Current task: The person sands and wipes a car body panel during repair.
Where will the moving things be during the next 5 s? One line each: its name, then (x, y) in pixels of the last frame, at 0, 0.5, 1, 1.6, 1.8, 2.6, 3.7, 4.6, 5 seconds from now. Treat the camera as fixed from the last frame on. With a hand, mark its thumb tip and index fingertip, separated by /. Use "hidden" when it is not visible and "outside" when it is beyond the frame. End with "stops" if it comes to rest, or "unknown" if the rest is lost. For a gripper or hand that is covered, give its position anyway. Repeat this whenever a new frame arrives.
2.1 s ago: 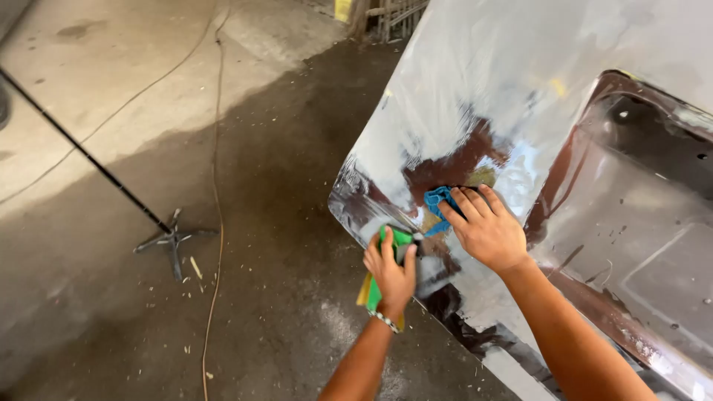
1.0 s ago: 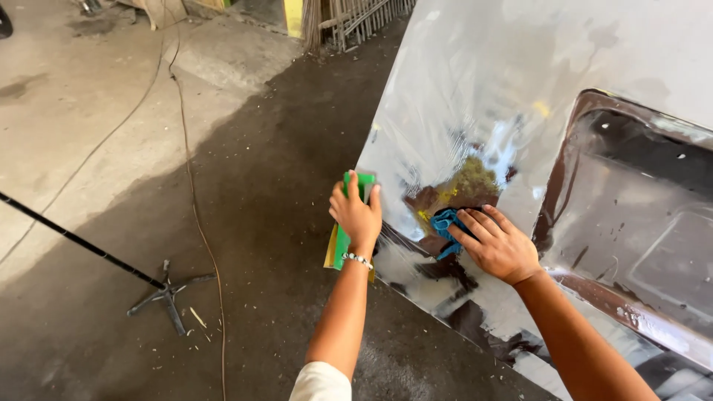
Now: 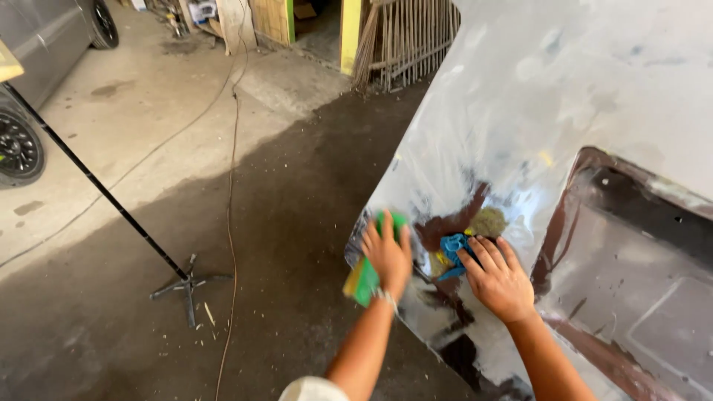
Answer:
green sanding block with sandpaper: (374, 258) (382, 274) (377, 267) (360, 241) (384, 291) (393, 291) (388, 263) (363, 240) (359, 232)
left hand: (407, 230)/(387, 213) (418, 253)/(397, 230) (416, 249)/(401, 226) (394, 218)/(376, 200) (422, 272)/(404, 246) (430, 268)/(409, 244) (425, 246)/(408, 220) (393, 212)/(372, 194) (391, 206)/(371, 188)

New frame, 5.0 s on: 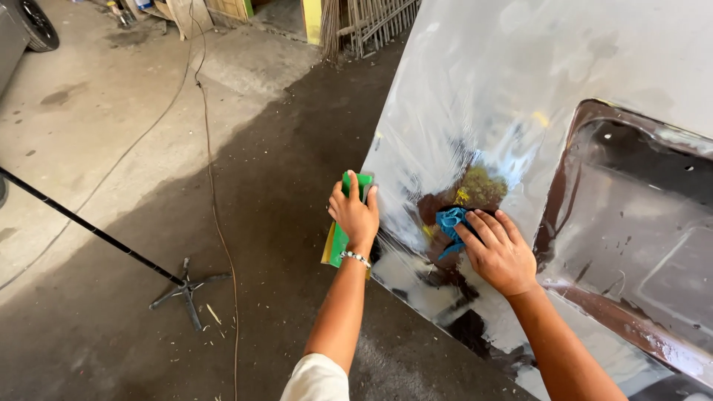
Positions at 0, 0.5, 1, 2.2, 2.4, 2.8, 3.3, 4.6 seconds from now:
green sanding block with sandpaper: (348, 219) (354, 229) (365, 247) (359, 162) (396, 198) (394, 160) (399, 160) (395, 108)
left hand: (375, 187)/(352, 172) (382, 196)/(357, 179) (391, 215)/(368, 196) (398, 133)/(373, 111) (432, 172)/(409, 141) (436, 138)/(412, 107) (436, 131)/(411, 101) (437, 72)/(410, 44)

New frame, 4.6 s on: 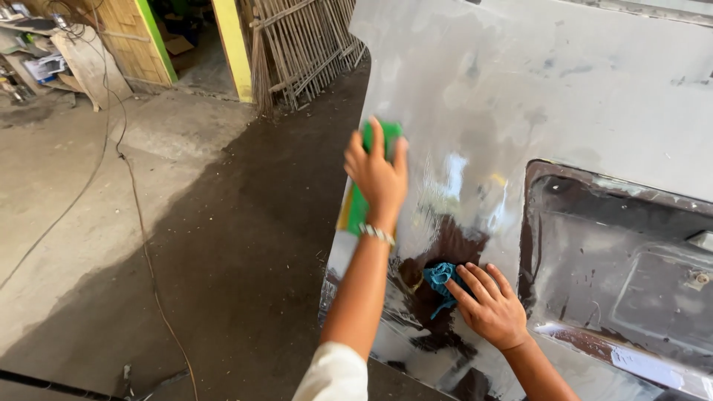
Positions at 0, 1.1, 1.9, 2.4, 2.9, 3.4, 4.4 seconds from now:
green sanding block with sandpaper: (370, 178) (384, 219) (400, 234) (401, 241) (402, 234) (401, 216) (387, 199)
left hand: (404, 142)/(375, 119) (427, 197)/(405, 168) (448, 220)/(431, 189) (448, 226)/(434, 193) (457, 229)/(449, 196) (452, 206)/(439, 173) (439, 194)/(427, 159)

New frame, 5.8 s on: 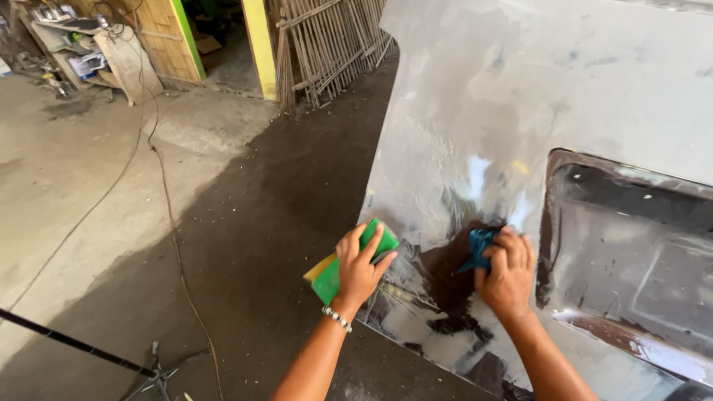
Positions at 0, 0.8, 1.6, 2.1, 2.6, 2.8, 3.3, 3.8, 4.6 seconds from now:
green sanding block with sandpaper: (352, 263) (344, 311) (406, 388) outside outside outside outside outside outside
blue cloth: (481, 247) (390, 110) (498, 299) outside outside outside outside outside outside
left hand: (396, 255)/(383, 226) (382, 295)/(362, 268) (436, 357)/(409, 332) outside/(439, 377) outside outside outside outside outside
right hand: (484, 261)/(487, 250) (393, 110)/(395, 91) (456, 289)/(441, 274) outside outside outside outside outside outside

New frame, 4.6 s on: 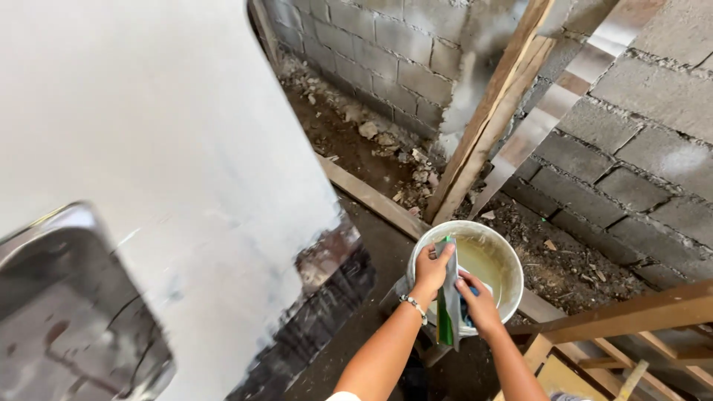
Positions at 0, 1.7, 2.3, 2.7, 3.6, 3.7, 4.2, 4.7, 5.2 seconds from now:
green sanding block with sandpaper: (447, 295) (437, 279) (438, 273) (442, 273) (246, 285) (196, 348) outside outside outside
blue cloth: (470, 301) (467, 268) hidden hidden (193, 287) (128, 356) outside hidden hidden
left hand: (452, 248)/(442, 245) (469, 278)/(454, 278) (449, 261)/(443, 271) (452, 260)/(443, 270) (222, 260)/(232, 252) (164, 315)/(176, 299) outside outside outside
right hand: (464, 277)/(459, 272) (465, 247)/(461, 258) unknown

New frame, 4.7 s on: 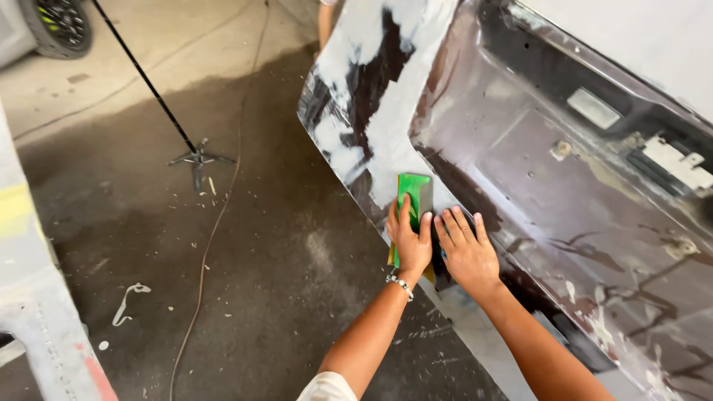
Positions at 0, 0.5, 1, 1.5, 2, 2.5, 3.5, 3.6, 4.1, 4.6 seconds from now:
green sanding block with sandpaper: (412, 223) (358, 172) (320, 136) (343, 64) (360, 54) (356, 16) (346, 27) (346, 29) (349, 18) (350, 30)
blue cloth: hidden hidden hidden outside outside outside (318, 15) (329, 11) outside outside
left hand: (428, 211)/(406, 193) (370, 160)/(350, 147) (327, 128)/(315, 119) (363, 54)/(349, 31) (380, 49)/(368, 20) (368, 15)/outside (326, 14)/(325, 6) (335, 14)/outside outside outside
right hand: (445, 249)/(437, 215) (391, 150)/(381, 124) (351, 53)/(355, 22) (435, 2)/outside outside (415, 18)/outside (334, 46)/(343, 34) (330, 45)/(342, 31) (335, 30)/(349, 16) (339, 39)/(346, 27)

